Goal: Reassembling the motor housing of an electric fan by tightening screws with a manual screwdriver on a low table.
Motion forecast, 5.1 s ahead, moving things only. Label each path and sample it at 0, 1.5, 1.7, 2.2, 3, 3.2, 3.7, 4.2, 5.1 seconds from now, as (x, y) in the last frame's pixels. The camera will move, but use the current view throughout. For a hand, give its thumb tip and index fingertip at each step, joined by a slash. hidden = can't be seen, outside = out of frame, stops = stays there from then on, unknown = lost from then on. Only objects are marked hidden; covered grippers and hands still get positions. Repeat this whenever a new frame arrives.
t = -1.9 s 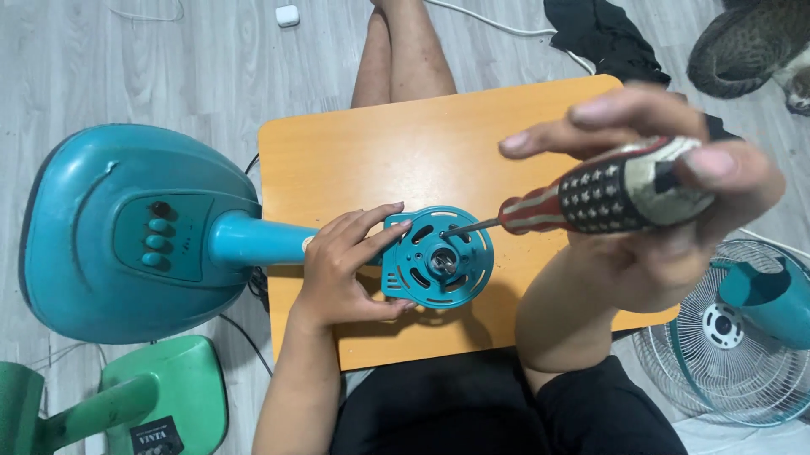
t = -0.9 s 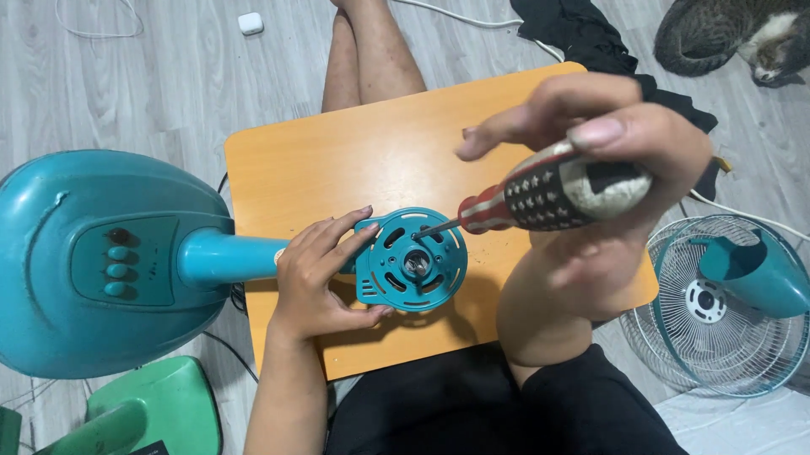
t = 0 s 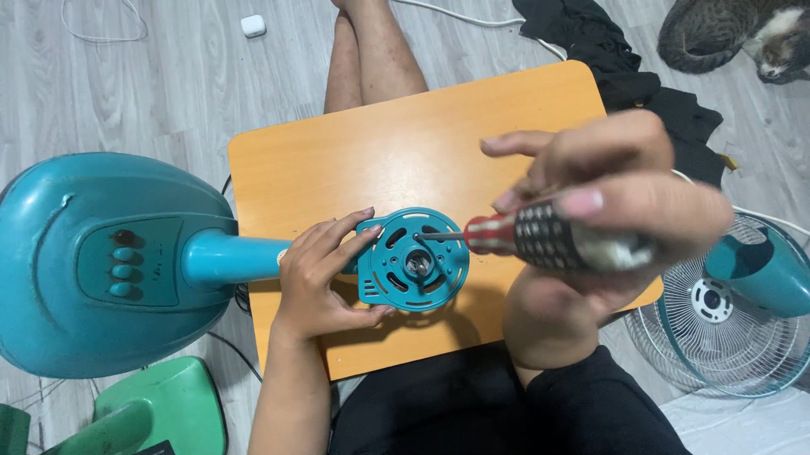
stars-and-stripes screwdriver: (534, 235) (590, 208) (686, 232) (718, 255) (697, 272) (684, 272) (685, 274) (670, 269) (658, 271)
small metal screw: hidden hidden hidden hidden hidden hidden hidden (543, 253) (410, 297)
left hand: (394, 303)/(382, 228) (394, 302)/(381, 231) (393, 303)/(382, 232) (395, 303)/(374, 225) (395, 305)/(370, 222) (397, 305)/(370, 221) (395, 308)/(370, 224) (391, 314)/(368, 227) (366, 310)/(354, 255)
right hand: (531, 300)/(574, 192) (604, 234)/(682, 147) outside (806, 264)/outside (775, 299)/outside (752, 305)/(807, 274) (749, 296)/outside (730, 295)/(793, 275) (777, 318)/(769, 237)

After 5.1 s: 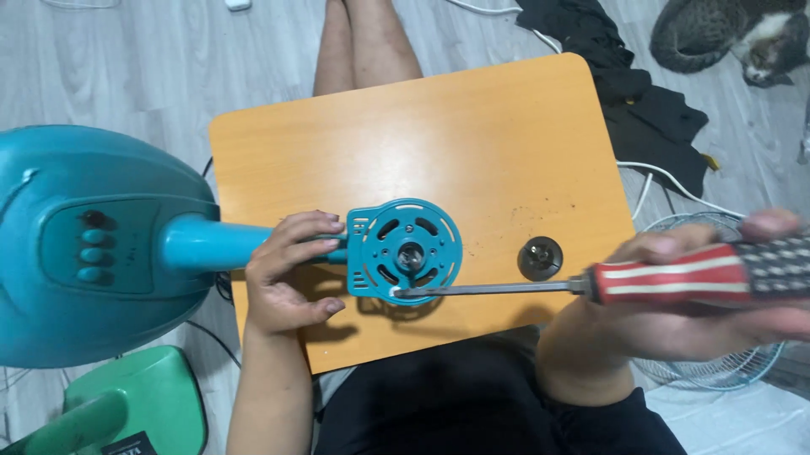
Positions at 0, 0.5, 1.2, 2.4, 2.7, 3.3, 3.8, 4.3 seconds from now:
stars-and-stripes screwdriver: (658, 278) (555, 246) (485, 373) (516, 272) (509, 270) (512, 267) (509, 270) (495, 290)
small metal screw: (396, 293) (339, 273) hidden (312, 261) (308, 262) (307, 265) (304, 263) (299, 261)
left hand: (349, 304)/(338, 245) (352, 300)/(339, 258) (328, 262)/(317, 257) (318, 268)/(297, 260) (320, 263)/(294, 261) (319, 266)/(292, 264) stops
right hand: (780, 335)/(778, 249) (663, 282)/(714, 217) outside/(396, 452) (602, 296)/(635, 268) (592, 291)/(626, 266) (588, 275)/(625, 255) (587, 288)/(622, 267) (553, 334)/(612, 305)

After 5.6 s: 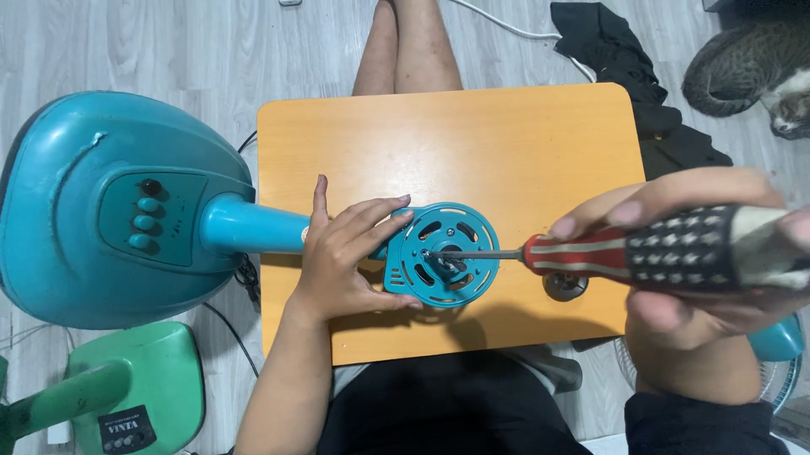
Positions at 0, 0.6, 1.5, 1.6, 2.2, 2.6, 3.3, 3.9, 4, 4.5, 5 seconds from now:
stars-and-stripes screwdriver: (614, 255) (550, 284) (486, 267) (506, 268) (510, 290) (536, 298) (528, 273) (556, 269) (549, 281) (554, 267) (563, 263)
small metal screw: (427, 254) (420, 261) (441, 270) (443, 271) (460, 274) (460, 276) (460, 274) (470, 274) (462, 272) (464, 271) (475, 271)
right hand: (640, 305)/(773, 214) (545, 353)/(647, 312) (408, 354)/(443, 291) (473, 367)/(470, 260) (474, 383)/(527, 318) (477, 379)/(561, 296) (490, 347)/(543, 280) (599, 338)/(598, 256) (501, 347)/(581, 285) (541, 376)/(551, 254) (649, 327)/(597, 271)

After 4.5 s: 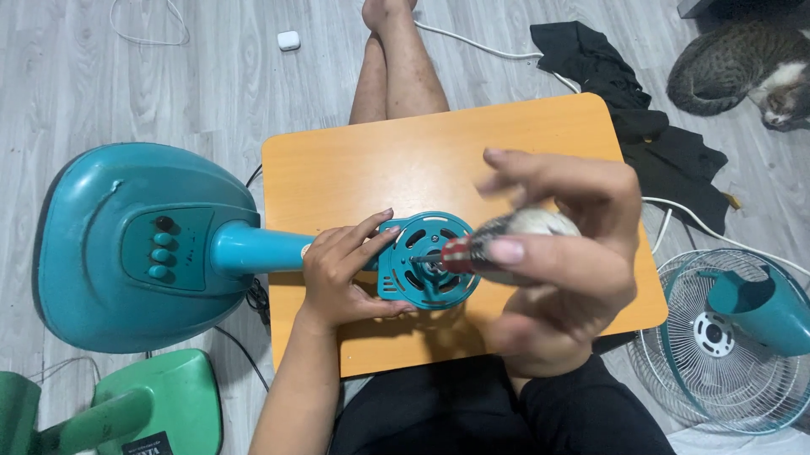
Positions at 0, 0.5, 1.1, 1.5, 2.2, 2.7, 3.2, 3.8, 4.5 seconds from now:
stars-and-stripes screwdriver: (487, 250) (490, 245) (487, 236) (490, 238) (496, 244) (501, 273) (491, 237) (501, 240) (487, 240)
right hand: (481, 344)/(488, 240) (564, 292)/(518, 248) (497, 320)/(511, 199) (491, 308)/(512, 187) (491, 293)/(554, 201) (535, 343)/(536, 304) (471, 310)/(516, 204) (534, 278)/(489, 208) (470, 294)/(510, 224)

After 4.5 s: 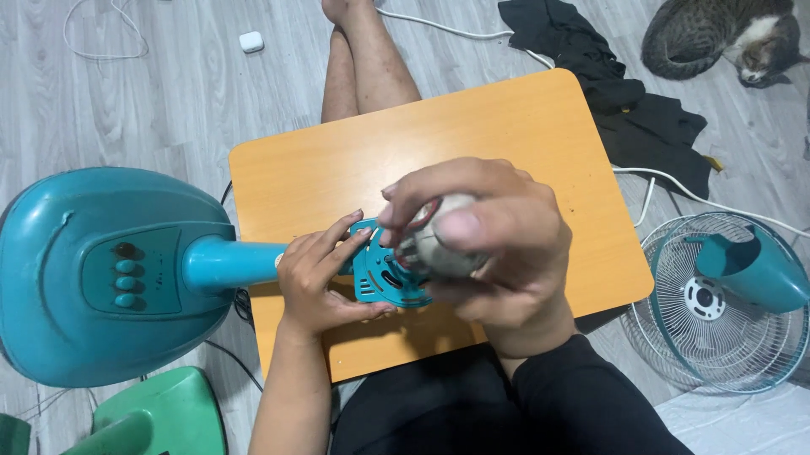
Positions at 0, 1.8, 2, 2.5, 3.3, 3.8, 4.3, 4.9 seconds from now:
stars-and-stripes screwdriver: (430, 243) (657, 234) (747, 263) (722, 262) (711, 250) (685, 250) (535, 233) (523, 252)
small metal screw: hidden hidden hidden hidden (550, 249) (474, 298) (368, 292) (358, 284)
left hand: (399, 298)/(370, 230) (401, 295)/(369, 229) (401, 298)/(371, 228) (400, 299)/(363, 230) (396, 299)/(362, 230) (378, 301)/(367, 254) (366, 309)/(356, 265) (366, 299)/(352, 282)
right hand: (424, 298)/(443, 228) (688, 210)/(765, 181) outside (797, 273)/outside (789, 270)/outside (805, 256)/(801, 202) (626, 224)/(657, 183) (614, 256)/(664, 224)

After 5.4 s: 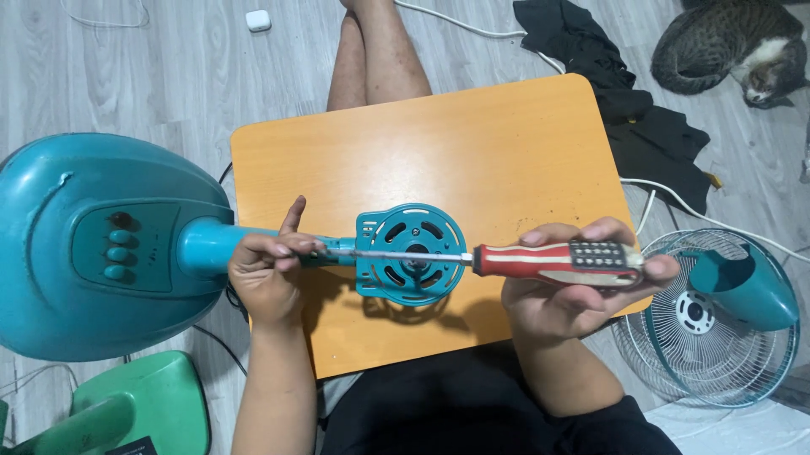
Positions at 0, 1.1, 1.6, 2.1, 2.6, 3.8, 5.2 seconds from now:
stars-and-stripes screwdriver: (506, 260) (419, 264) (425, 288) (650, 282) (637, 256) (500, 253) (546, 262)
small metal screw: (313, 250) (248, 244) (252, 253) (417, 251) (439, 250) (437, 263) (477, 260)
left hand: (292, 261)/(280, 255) (228, 246)/(241, 244) (249, 269)/(251, 252) (392, 310)/(368, 222) (405, 299)/(373, 216) stops
right hand: (593, 294)/(652, 261) (477, 301)/(524, 281) (477, 327)/(530, 312) (745, 323)/(771, 267) (737, 273)/(748, 221) (489, 326)/(521, 259) (508, 334)/(640, 260)

